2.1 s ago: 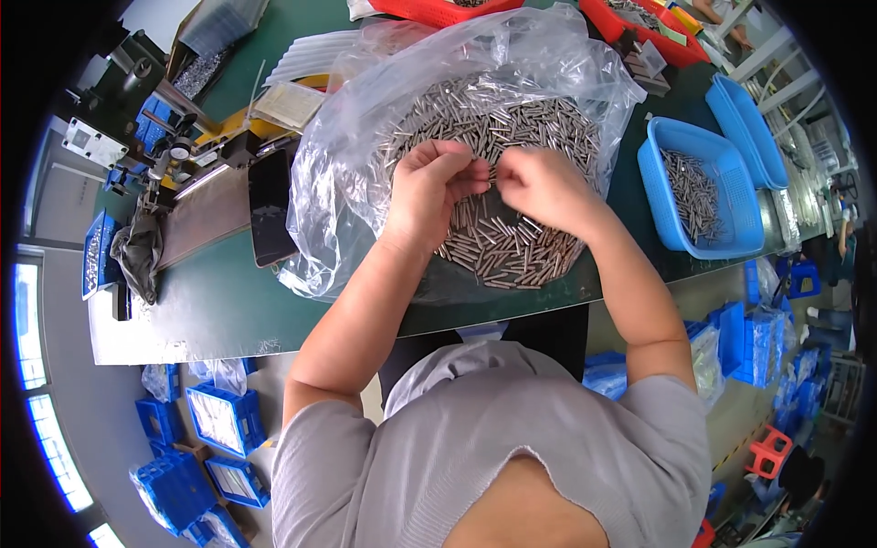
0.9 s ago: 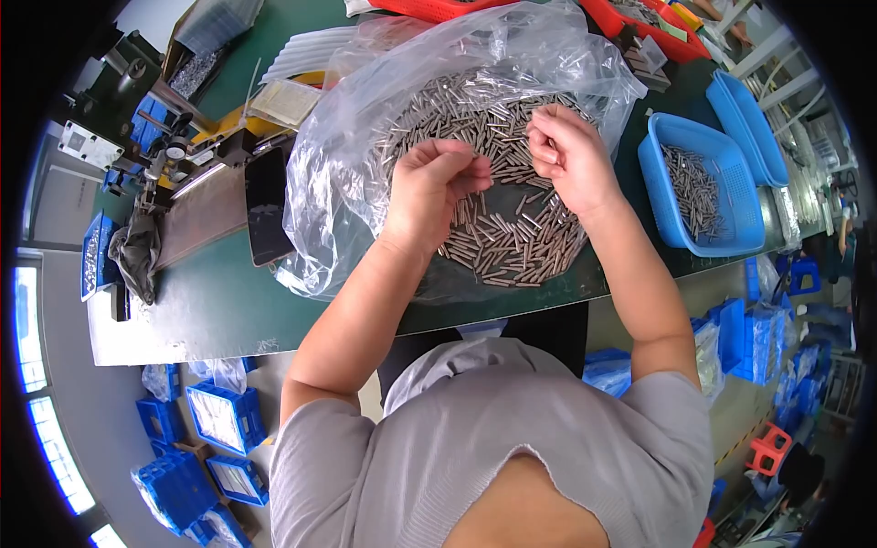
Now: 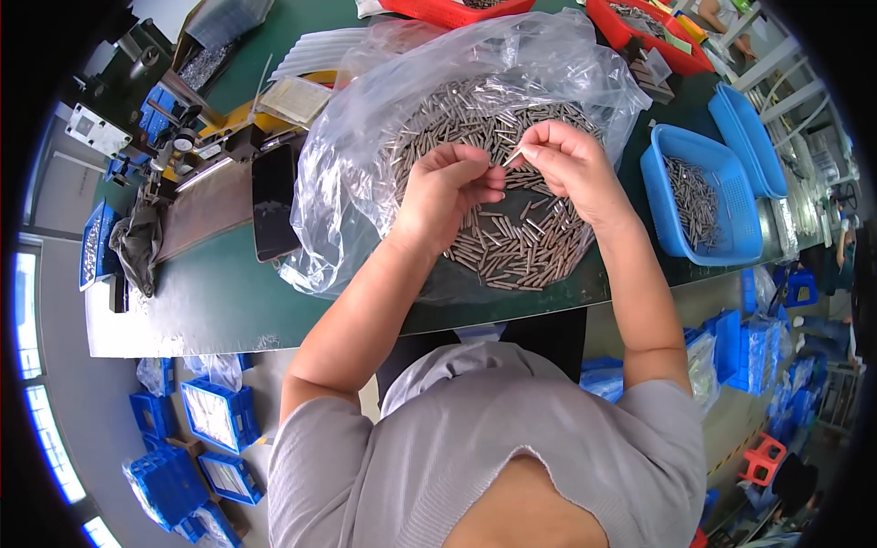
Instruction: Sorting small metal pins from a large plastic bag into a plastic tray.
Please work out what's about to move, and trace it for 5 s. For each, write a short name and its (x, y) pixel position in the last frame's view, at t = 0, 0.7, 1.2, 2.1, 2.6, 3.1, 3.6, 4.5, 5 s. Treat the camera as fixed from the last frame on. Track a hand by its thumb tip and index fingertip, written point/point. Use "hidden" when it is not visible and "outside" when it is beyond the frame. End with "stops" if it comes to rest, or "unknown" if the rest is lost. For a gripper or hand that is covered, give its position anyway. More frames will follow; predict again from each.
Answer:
small metal pin: hidden hidden hidden (505, 158) (558, 128) hidden hidden hidden hidden
small metal pin: hidden hidden hidden hidden hidden hidden hidden (501, 165) (529, 150)
left hand: (478, 157)/(482, 156) (487, 162)/(494, 161) (459, 147)/(464, 144) (485, 165)/(492, 160) (482, 164)/(488, 161) (473, 153)/(478, 153) (467, 149)/(472, 147) (481, 162)/(490, 162) (467, 152)/(473, 151)
right hand: (526, 153)/(520, 153) (510, 156)/(510, 159) (492, 207)/(496, 198) (524, 147)/(516, 149) (578, 127)/(576, 123) (654, 174)/(657, 160) (517, 202)/(518, 200) (515, 164)/(512, 158) (541, 129)/(533, 136)

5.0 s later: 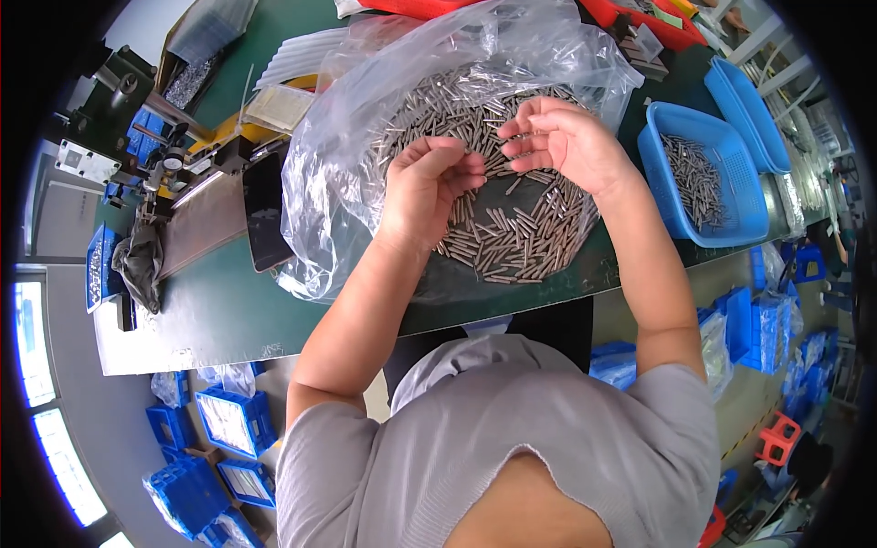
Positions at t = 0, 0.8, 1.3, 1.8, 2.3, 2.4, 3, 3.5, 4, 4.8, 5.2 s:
small metal pin: hidden hidden hidden hidden hidden hidden hidden (510, 143) (487, 140) (490, 142) hidden
left hand: (453, 146)/(459, 144) (468, 156)/(478, 155) (467, 154)/(480, 151) unknown
right hand: (527, 115)/(520, 124) (514, 137)/(508, 138) (507, 139)/(506, 141) (508, 137)/(507, 139) (498, 137)/(495, 141) (529, 105)/(518, 110) (486, 173)/(489, 166) (507, 141)/(506, 142) (494, 129)/(490, 129) (500, 125)/(497, 128) (485, 172)/(485, 170)

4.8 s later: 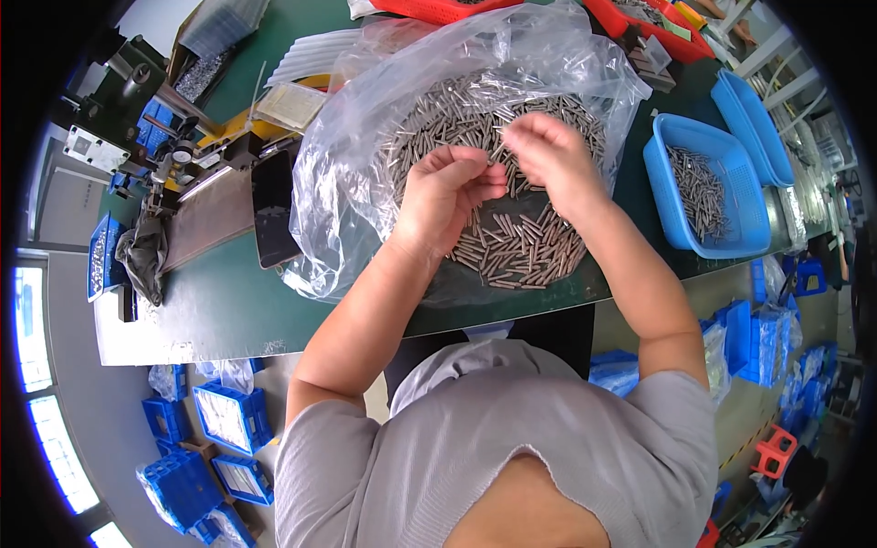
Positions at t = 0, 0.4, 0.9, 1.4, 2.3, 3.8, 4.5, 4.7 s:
left hand: (475, 157)/(484, 156) (448, 145)/(454, 142) (450, 145)/(454, 141) (474, 154)/(483, 155) (476, 157)/(486, 155) (460, 144)/(465, 144) (464, 148)/(470, 146) (471, 152)/(476, 153)
right hand: (510, 132)/(506, 136) (492, 178)/(493, 177) (501, 183)/(508, 177) (516, 166)/(515, 172) (509, 142)/(510, 144) (517, 202)/(506, 187) (505, 196)/(504, 187) (525, 162)/(529, 155)

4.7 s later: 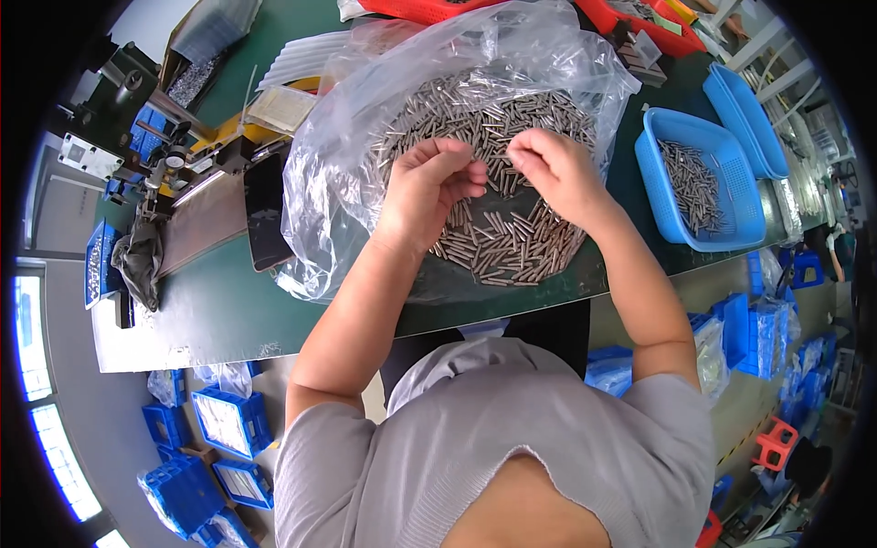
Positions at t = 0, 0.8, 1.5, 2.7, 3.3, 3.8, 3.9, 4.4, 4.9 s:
small metal pin: hidden hidden hidden hidden hidden hidden (503, 156) (495, 160) (559, 118)
left hand: (461, 150)/(466, 150) (481, 162)/(490, 162) (450, 141)/(454, 140) (483, 163)/(491, 165) (458, 144)/(459, 146) (461, 150)/(466, 148) (468, 154)/(475, 152) (476, 163)/(485, 160) (462, 157)/(471, 154)
right hand: (516, 158)/(520, 151) (498, 167)/(501, 166) (500, 189)/(505, 177) (503, 171)/(503, 171) (512, 169)/(514, 161) (511, 161)/(510, 158) (517, 149)/(512, 147) (509, 152)/(504, 154) (582, 121)/(581, 122)

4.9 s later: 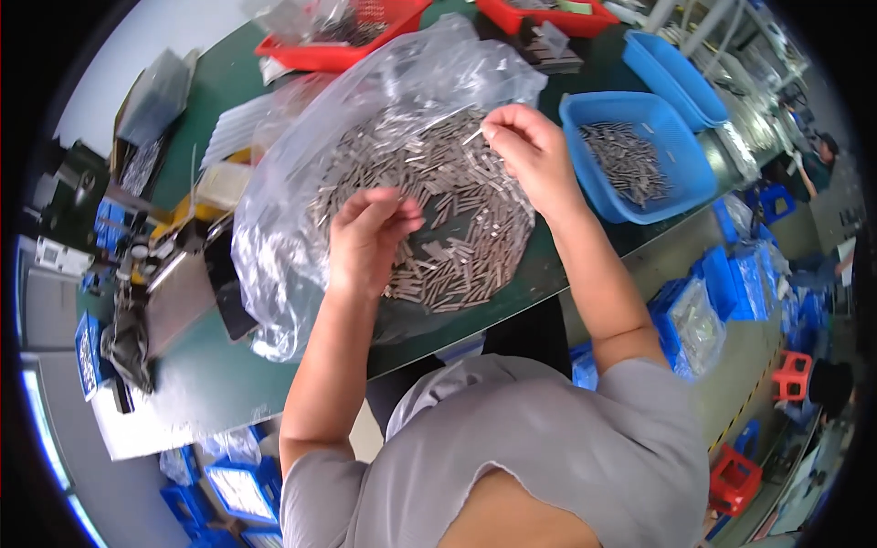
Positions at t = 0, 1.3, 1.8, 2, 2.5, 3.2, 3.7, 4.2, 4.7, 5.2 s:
small metal pin: hidden (434, 178) (421, 190) (416, 195) hidden hidden hidden hidden hidden hidden
right hand: (495, 132)/(495, 133) (445, 167)/(441, 169) (436, 178)/(427, 177) (428, 188)/(424, 187) (446, 160)/(441, 163) (436, 167)/(428, 166) (439, 155)/(434, 158) (457, 193)/(457, 185) (441, 213)/(443, 200) (434, 184)/(435, 181)

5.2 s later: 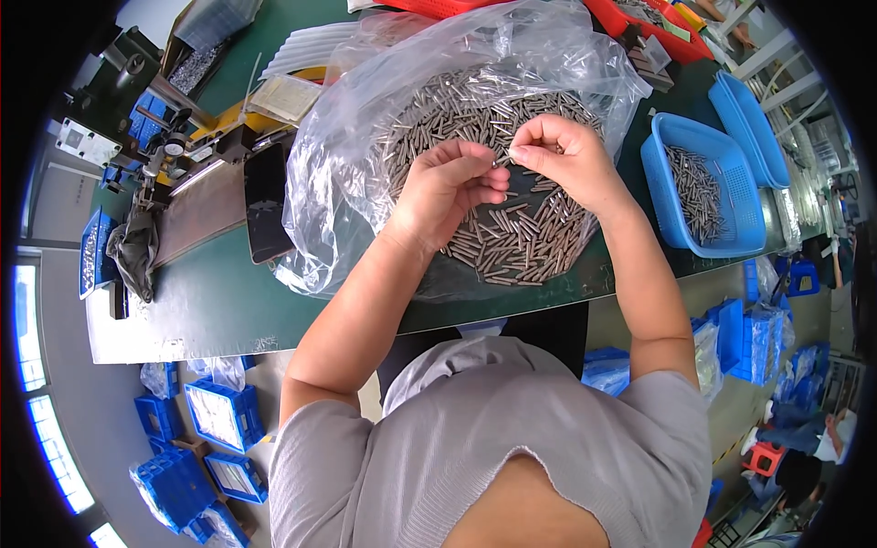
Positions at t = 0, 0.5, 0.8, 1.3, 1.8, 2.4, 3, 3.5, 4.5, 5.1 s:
left hand: (482, 155)/(490, 152) (486, 159)/(497, 159) (466, 145)/(473, 144) (463, 143)/(469, 141) (478, 156)/(489, 151) (472, 151)/(482, 149) (466, 143)/(472, 144) (479, 155)/(491, 153) (466, 155)/(472, 152) (469, 141)/(475, 141)
right hand: (518, 154)/(519, 151) (507, 158)/(507, 161) (549, 108)/(544, 117) (508, 181)/(512, 173) (520, 138)/(511, 135) (543, 119)/(533, 122) (514, 204)/(515, 198) (526, 139)/(519, 142) (674, 129)/(679, 127) (542, 233)/(539, 208)

